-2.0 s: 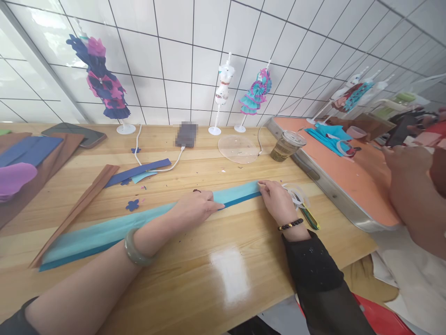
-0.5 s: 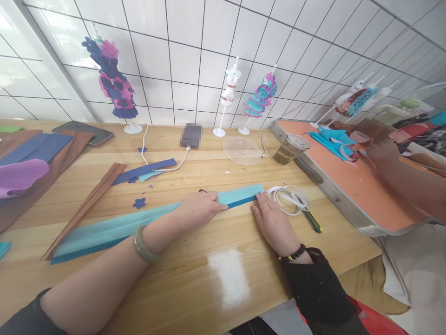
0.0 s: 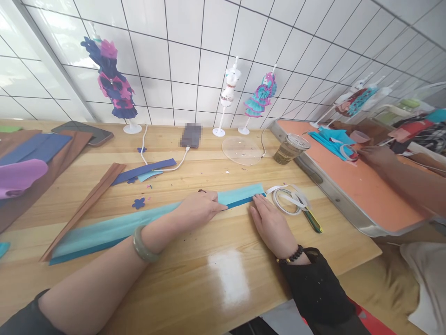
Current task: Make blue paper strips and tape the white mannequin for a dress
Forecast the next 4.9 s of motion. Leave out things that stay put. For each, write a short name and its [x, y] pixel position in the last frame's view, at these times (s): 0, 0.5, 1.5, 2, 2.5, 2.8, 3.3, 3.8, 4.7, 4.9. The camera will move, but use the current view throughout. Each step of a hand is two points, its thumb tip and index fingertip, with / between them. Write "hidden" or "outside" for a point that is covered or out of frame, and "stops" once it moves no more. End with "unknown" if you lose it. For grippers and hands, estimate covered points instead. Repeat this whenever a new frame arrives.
long light-and-dark blue paper strip: [162, 214] [164, 211] [185, 211] [181, 214] [182, 215] [166, 223] [162, 225] [154, 229] [141, 237] [136, 240]
folded brown paper strip: [88, 204] [88, 204] [88, 204] [88, 204] [88, 204] [88, 204] [88, 204] [52, 200] [31, 257] [14, 265]
left hand: [222, 209]/[228, 210] [221, 210]/[226, 211] [162, 235]/[172, 227] [140, 253]/[155, 238] [99, 206]/[118, 186] [89, 205]/[103, 185] [95, 238]/[94, 235] [86, 236]/[90, 234] [44, 216]/[40, 220] [19, 198]/[30, 202]
right hand: [252, 210]/[250, 198] [254, 207]/[252, 197] [236, 224]/[225, 213] [214, 237]/[202, 222] [169, 262]/[156, 241] [118, 293]/[104, 262] [88, 313]/[75, 280] outside/[30, 299] outside [19, 290]/[14, 280]

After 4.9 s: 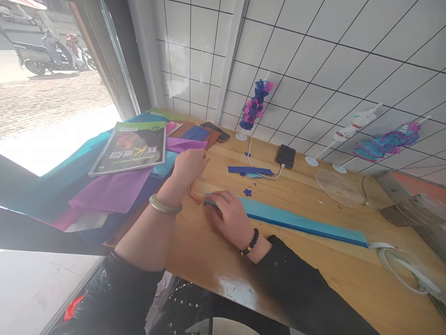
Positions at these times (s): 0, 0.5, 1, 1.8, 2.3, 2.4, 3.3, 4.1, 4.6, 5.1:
long light-and-dark blue paper strip: [275, 215] [270, 214] [274, 216] [275, 215] [280, 214] [281, 213] [288, 215] [290, 215] stops
folded brown paper strip: [195, 193] [196, 186] [206, 177] [203, 189] [205, 162] stops
left hand: [207, 159]/[203, 163] [210, 150]/[209, 154] [211, 148]/[212, 151] [214, 175]/[208, 179] [235, 192]/[227, 187] [234, 201]/[226, 195] [221, 205]/[214, 201] [217, 206]/[212, 201] stops
right hand: [210, 207]/[203, 201] [199, 195]/[193, 188] [216, 178]/[212, 173] [250, 231]/[239, 222] [250, 230]/[240, 223] [250, 230]/[240, 223] [252, 231]/[242, 225] stops

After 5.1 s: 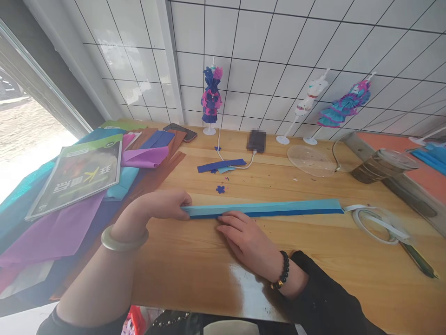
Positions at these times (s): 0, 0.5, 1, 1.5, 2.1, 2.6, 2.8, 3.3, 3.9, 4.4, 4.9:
long light-and-dark blue paper strip: [259, 208] [258, 206] [256, 207] [253, 203] [256, 199] [256, 190] [256, 191] [257, 189] [253, 192] [253, 194] [255, 195]
left hand: [185, 217]/[179, 213] [189, 219]/[181, 218] [189, 214]/[184, 214] [190, 202]/[200, 185] [194, 187]/[199, 176] [189, 180]/[192, 171] [189, 179]/[193, 170] [189, 181]/[193, 173] [188, 191]/[192, 180] [192, 196]/[194, 184] [183, 184]/[182, 173]
right hand: [227, 234]/[217, 231] [228, 234]/[217, 230] [222, 244]/[212, 241] [222, 243]/[211, 240] [235, 226]/[245, 207] [243, 223]/[248, 201] [252, 216]/[257, 196] [298, 200]/[296, 201] [342, 205]/[348, 208] [343, 207]/[351, 209] [351, 209]/[356, 208]

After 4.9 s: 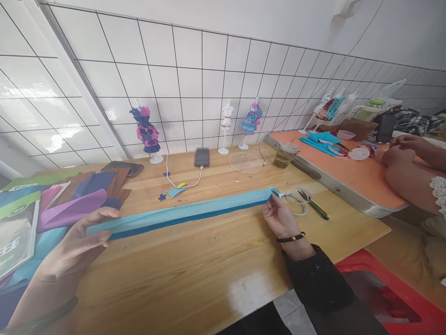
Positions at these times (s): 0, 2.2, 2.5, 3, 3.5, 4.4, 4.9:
long light-and-dark blue paper strip: [197, 210] [178, 213] [177, 214] stops
black and yellow thread snips: [318, 208] [294, 202] [284, 201] [280, 200] [289, 207] [276, 203] [276, 203]
white tape roll: [295, 203] [283, 200] stops
left hand: [115, 228]/[115, 216] [81, 222]/[90, 206] [83, 222]/[90, 207] [82, 221]/[90, 207] [83, 222]/[90, 206] [80, 222]/[88, 206] [79, 224]/[87, 207]
right hand: [272, 193]/[274, 192] [294, 205]/[293, 205] [279, 204]/[282, 210] [273, 202]/[283, 210] [284, 211]/[285, 206] [277, 207]/[277, 203] [276, 208]/[280, 205]

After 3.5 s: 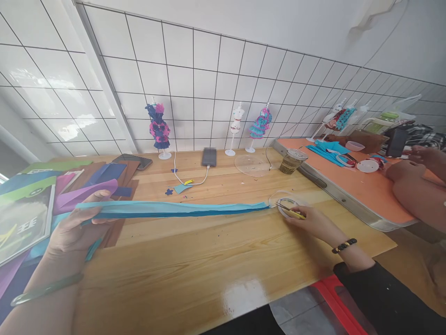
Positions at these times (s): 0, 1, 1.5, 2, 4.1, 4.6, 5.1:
long light-and-dark blue paper strip: [183, 209] [181, 208] [181, 208] [182, 210] hidden hidden [198, 230]
black and yellow thread snips: [293, 212] [280, 207] [280, 207] [289, 216] [289, 218] [293, 212] [297, 210]
right hand: [288, 215]/[289, 211] [281, 211]/[281, 207] [281, 212]/[284, 209] [287, 220]/[292, 218] [284, 223]/[284, 219] [292, 216]/[291, 215] [294, 213]/[293, 213]

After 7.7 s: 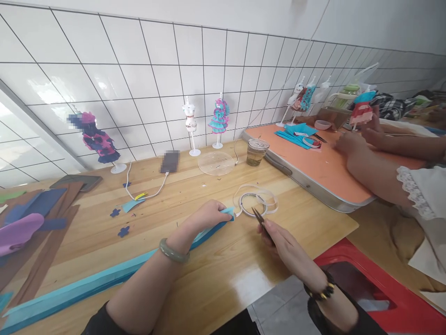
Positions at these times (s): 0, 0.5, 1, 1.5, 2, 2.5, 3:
long light-and-dark blue paper strip: [144, 261] [143, 260] [143, 262] [144, 262] [144, 262] [127, 270] [112, 277]
black and yellow thread snips: [263, 224] [251, 238] [244, 230] [242, 229] [242, 229] [233, 233] [258, 215]
left hand: [232, 219]/[221, 221] [231, 217]/[222, 220] [230, 217]/[223, 220] [230, 216]/[218, 217] [230, 216]/[218, 218] [219, 205]/[217, 209] [211, 196]/[212, 201]
right hand: [265, 220]/[259, 234] [243, 223]/[242, 238] [238, 216]/[237, 231] [239, 215]/[239, 231] [237, 217]/[239, 232] [232, 227]/[237, 244] [253, 222]/[254, 215]

